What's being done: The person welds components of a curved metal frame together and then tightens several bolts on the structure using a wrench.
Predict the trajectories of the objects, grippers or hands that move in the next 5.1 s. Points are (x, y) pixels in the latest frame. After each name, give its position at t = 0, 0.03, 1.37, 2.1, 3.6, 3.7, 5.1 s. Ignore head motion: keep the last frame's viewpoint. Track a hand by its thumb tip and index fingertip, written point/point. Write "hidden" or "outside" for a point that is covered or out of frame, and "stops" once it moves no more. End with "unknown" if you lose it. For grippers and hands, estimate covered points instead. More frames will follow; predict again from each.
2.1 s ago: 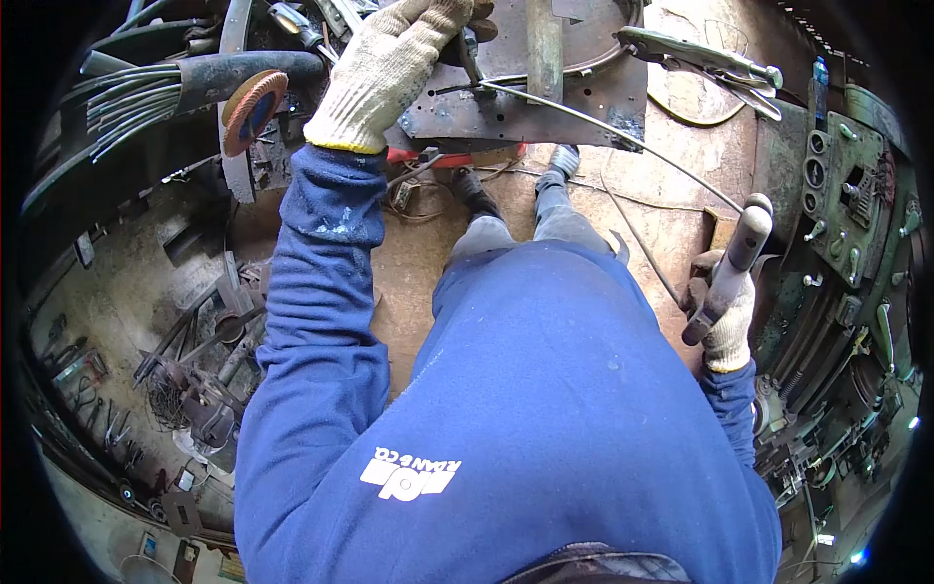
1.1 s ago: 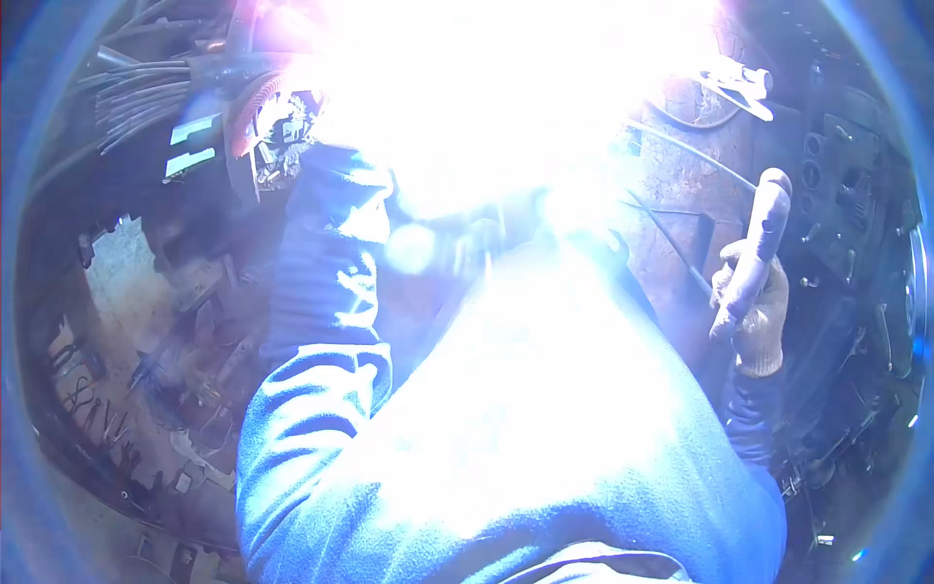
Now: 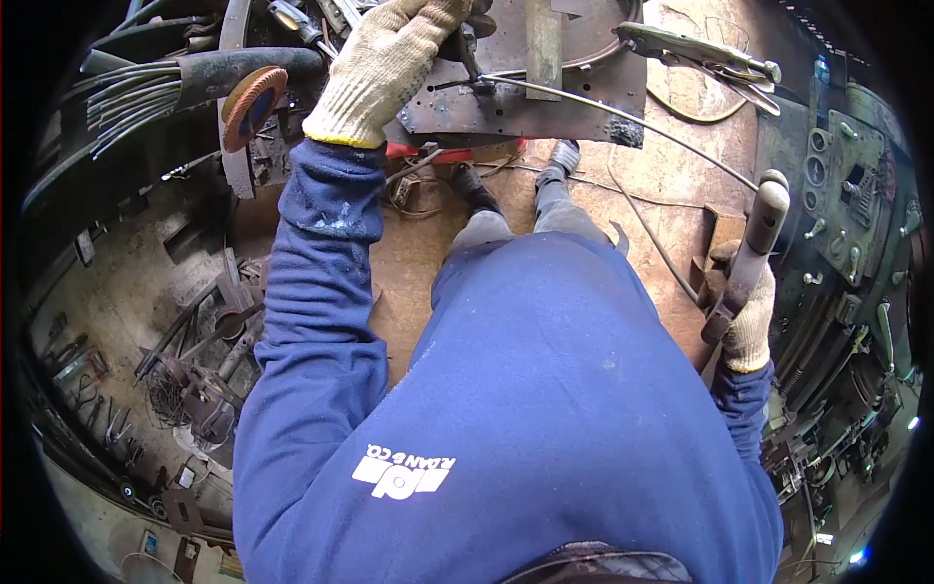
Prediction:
welding electrode holder with rod: (750, 254) (750, 254) (779, 267) (752, 256) (792, 288) (792, 296) (768, 429)
left hand: outside/(479, 9) outside/(479, 9) (445, 0)/(478, 11) outside/(480, 7) outside outside outside
right hand: (703, 277)/(717, 256) (703, 276)/(716, 255) (729, 273)/(740, 251) (705, 275)/(718, 257) (745, 288)/(828, 252) (743, 295)/(830, 259) (758, 395)/(768, 375)

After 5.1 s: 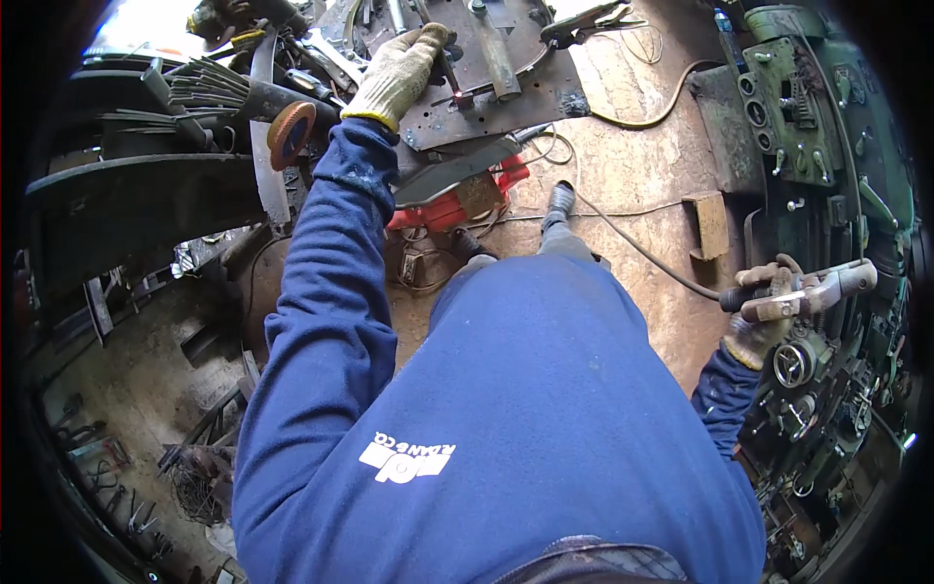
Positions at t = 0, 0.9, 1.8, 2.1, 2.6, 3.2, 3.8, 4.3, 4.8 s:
welding electrode holder with rod: (807, 295) (845, 127) hidden hidden hidden hidden hidden hidden hidden
curved metal bar: hidden outside outside outside outside outside outside outside (402, 3)
left hand: (444, 33)/(445, 41) (392, 46)/(386, 58) (409, 59)/(405, 76) (429, 170)/(413, 200) (685, 187)/(681, 197) (695, 219)/(689, 218) (468, 74)/(438, 104) (417, 65)/(392, 74) (420, 69)/(396, 75)
right hand: (780, 269)/(780, 254) (836, 112)/(825, 100) unknown

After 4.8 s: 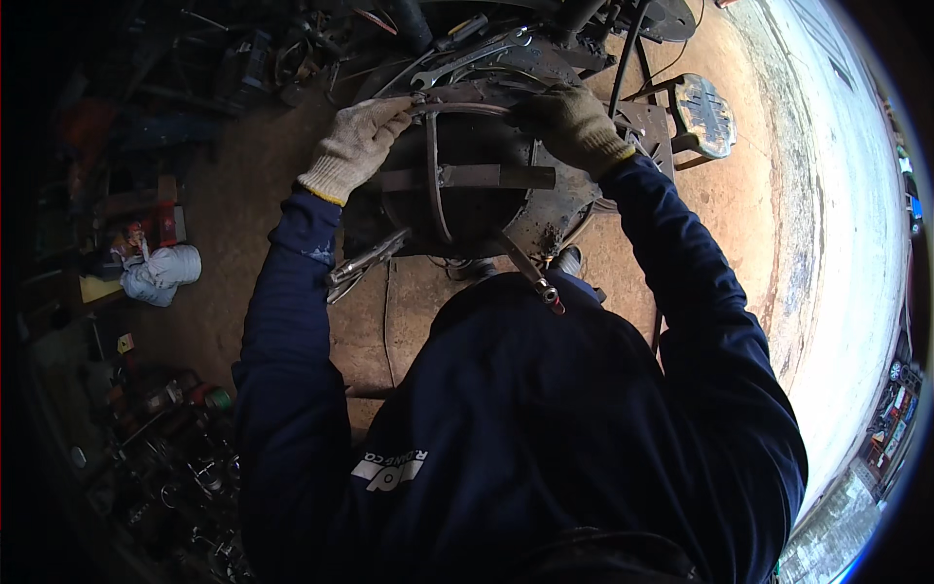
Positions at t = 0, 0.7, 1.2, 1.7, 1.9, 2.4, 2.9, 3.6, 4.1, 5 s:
left hand: (404, 118)/(410, 100) (403, 115)/(411, 108) (408, 111)/(412, 112) (404, 113)/(407, 112) (415, 110)/(410, 112) (422, 107)/(418, 117) (421, 109)/(418, 113) (424, 103)/(428, 110) (429, 101)/(428, 104) (420, 104)/(411, 115)
right hand: (526, 121)/(512, 112) (523, 127)/(520, 115) (523, 129)/(520, 111) (524, 128)/(521, 113) (526, 127)/(521, 109) (524, 127)/(522, 108) (476, 98)/(474, 89) (497, 123)/(494, 109) (501, 125)/(497, 110) (533, 114)/(524, 103)

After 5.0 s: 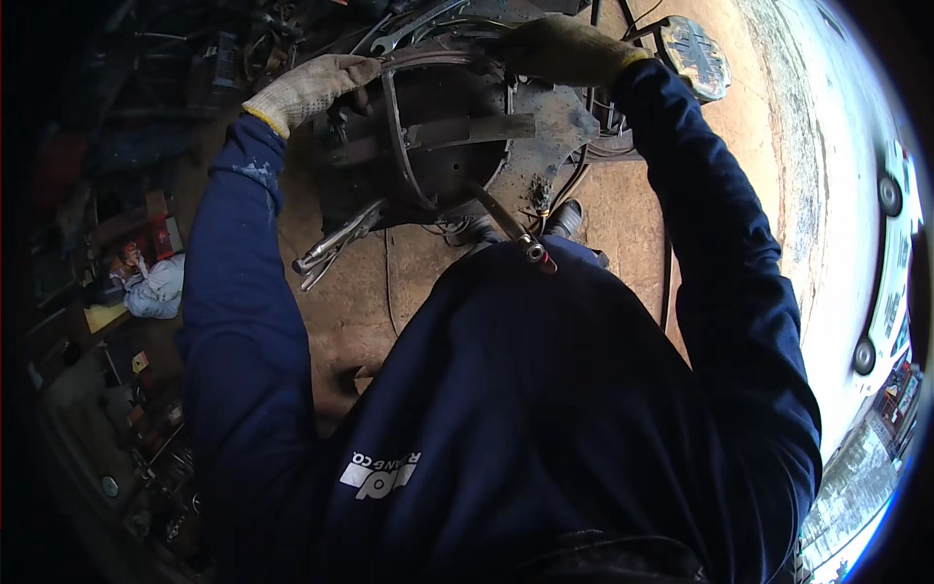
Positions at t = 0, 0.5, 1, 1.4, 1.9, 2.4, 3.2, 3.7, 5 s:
left hand: (380, 67)/(376, 82) (377, 66)/(375, 81) (380, 68)/(377, 63) (424, 64)/(438, 48) (356, 65)/(363, 60) (360, 77)/(369, 78) (352, 71)/(369, 72) (361, 80)/(369, 81) (387, 71)/(388, 82)
right hand: (504, 60)/(494, 51) (488, 76)/(476, 57) (489, 72)/(483, 60) (492, 74)/(489, 65) (491, 73)/(490, 63) (490, 75)/(492, 65) (489, 74)/(492, 64) (488, 73)/(501, 64) (488, 74)/(487, 70)

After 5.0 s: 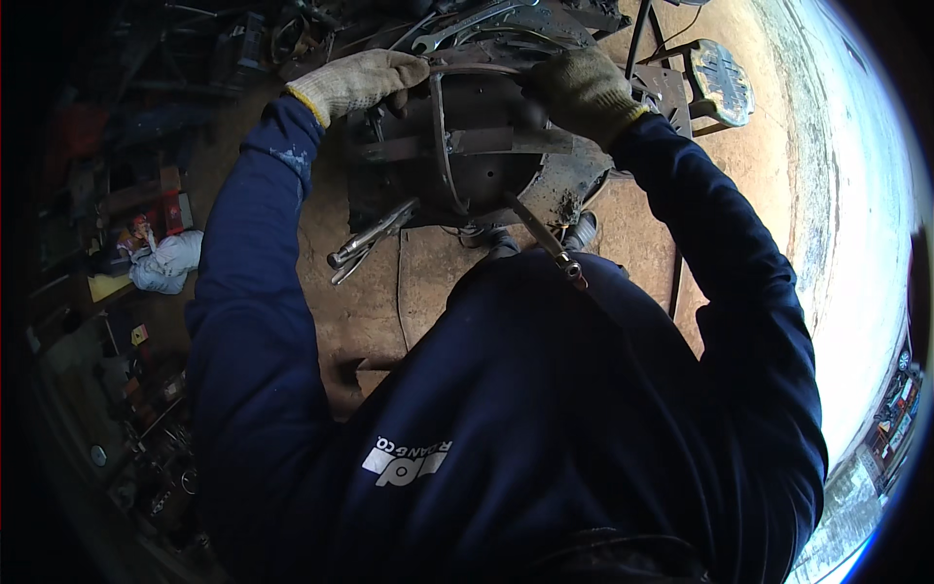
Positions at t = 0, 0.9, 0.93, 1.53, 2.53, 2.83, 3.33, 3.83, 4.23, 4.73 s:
curved metal bar: (473, 67) (470, 60) (471, 59) (463, 65) (499, 64) (486, 69) stops
left hand: (430, 72)/(427, 82) (414, 77)/(411, 83) (418, 76)/(414, 82) (408, 60)/(408, 63) (427, 72)/(417, 77) (415, 73)/(407, 82) (412, 75)/(411, 79) (427, 72)/(417, 79) (340, 123)/(339, 109) (308, 192)/(309, 184)
right hand: (528, 86)/(526, 82) (515, 66)/(528, 75) (518, 67)/(528, 71) (500, 82)/(526, 69) (608, 18)/(575, 41) (737, 129)/(694, 101) (702, 193)/(676, 186) (677, 99)/(661, 100) (544, 27)/(553, 19) (538, 29)/(544, 26)

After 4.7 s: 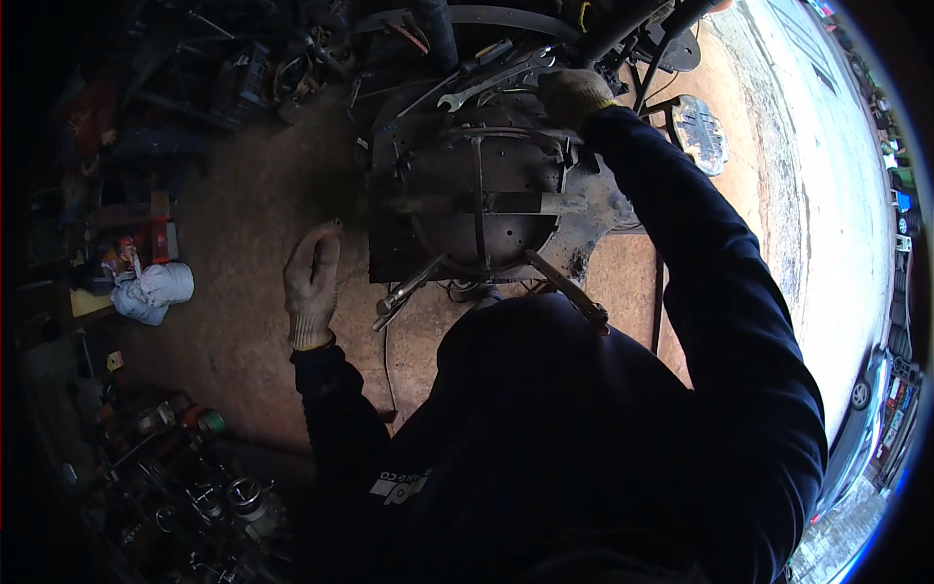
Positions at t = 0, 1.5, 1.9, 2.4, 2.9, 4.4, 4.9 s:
steel locking pliers: hidden hidden hidden hidden hidden (546, 59) (444, 59)
left hand: (333, 236)/(331, 228) (322, 359)/(318, 356) (410, 430)/(407, 428) (443, 434)/(437, 428) (435, 390)/(430, 384) (582, 79)/(586, 16) (413, 135)/(419, 111)
right hand: (549, 94)/(553, 91) (661, 213)/(660, 216) (649, 197)/(654, 199) (644, 192)/(648, 197) (676, 156)/(684, 161) outside (379, 29)/outside

